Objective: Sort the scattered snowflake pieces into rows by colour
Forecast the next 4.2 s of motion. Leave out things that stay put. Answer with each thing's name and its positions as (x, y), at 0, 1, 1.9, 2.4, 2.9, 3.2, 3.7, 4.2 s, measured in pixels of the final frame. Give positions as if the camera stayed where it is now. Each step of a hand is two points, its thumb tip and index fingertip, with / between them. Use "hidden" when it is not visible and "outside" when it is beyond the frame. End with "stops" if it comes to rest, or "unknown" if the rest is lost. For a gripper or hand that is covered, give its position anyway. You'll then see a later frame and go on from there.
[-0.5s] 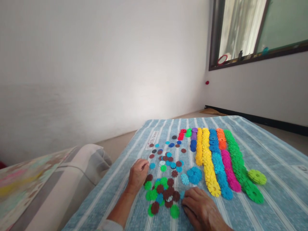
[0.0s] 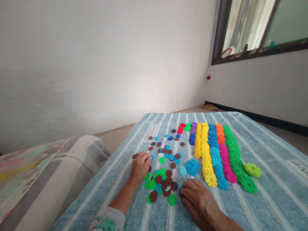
green snowflake piece: hidden hidden (193, 197) (193, 197) (193, 194) (194, 195) (195, 193) (192, 189)
left hand: (150, 157)/(152, 159) (170, 170)/(175, 169) unknown
right hand: (184, 196)/(181, 200) (184, 196)/(181, 200) (193, 187)/(190, 191) (199, 182)/(197, 188) (197, 194)/(192, 192) (195, 199)/(194, 196) (196, 197)/(195, 199) (193, 190)/(193, 195)

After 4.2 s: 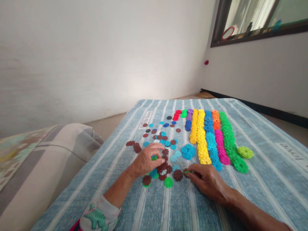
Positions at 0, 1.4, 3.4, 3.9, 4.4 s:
green snowflake piece: (187, 173) (180, 175) (183, 112) stops
left hand: (163, 160)/(159, 163) (179, 174)/(175, 177) (180, 115)/(181, 117) (180, 113)/(181, 115) (156, 129)/(158, 132)
right hand: (188, 174)/(187, 178) (182, 176)/(183, 185) unknown

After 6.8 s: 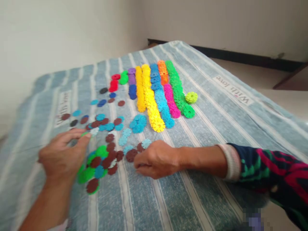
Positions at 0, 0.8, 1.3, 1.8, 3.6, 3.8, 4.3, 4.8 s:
green snowflake piece: hidden (58, 168) (60, 185) (65, 183) (70, 151) (101, 100) (117, 83) (120, 88)
right hand: (138, 170)/(141, 172) (140, 176)/(145, 181) (140, 177)/(148, 180) (140, 178)/(149, 180) (137, 177)/(138, 178) unknown

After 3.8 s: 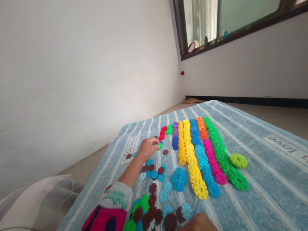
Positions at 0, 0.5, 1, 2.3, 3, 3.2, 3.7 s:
green snowflake piece: (160, 146) (169, 131) (170, 135) stops
left hand: (159, 146)/(160, 147) (167, 133)/(169, 133) (148, 150)/(150, 152) outside (141, 220)/(144, 211) (140, 221)/(142, 213) (141, 218)/(138, 222)

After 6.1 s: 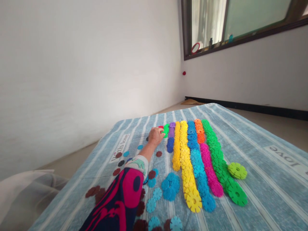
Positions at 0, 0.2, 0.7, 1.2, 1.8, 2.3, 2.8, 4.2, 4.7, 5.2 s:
left hand: (163, 134)/(164, 134) (155, 139)/(156, 139) (111, 212)/(113, 217) outside outside outside outside outside outside outside

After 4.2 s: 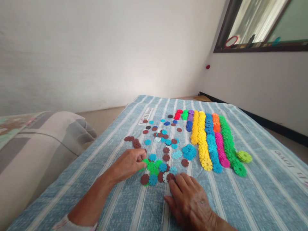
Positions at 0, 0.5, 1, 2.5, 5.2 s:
green snowflake piece: (146, 162) (145, 161) (146, 161) (147, 152) (185, 117)
left hand: (144, 164)/(143, 165) (145, 163)/(143, 164) (146, 162)/(143, 165) (148, 153)/(146, 154) (166, 125)/(167, 127)
right hand: (168, 193)/(168, 184) (172, 186)/(176, 177) (171, 192)/(175, 183) (161, 192)/(159, 184) (160, 179)/(165, 188)

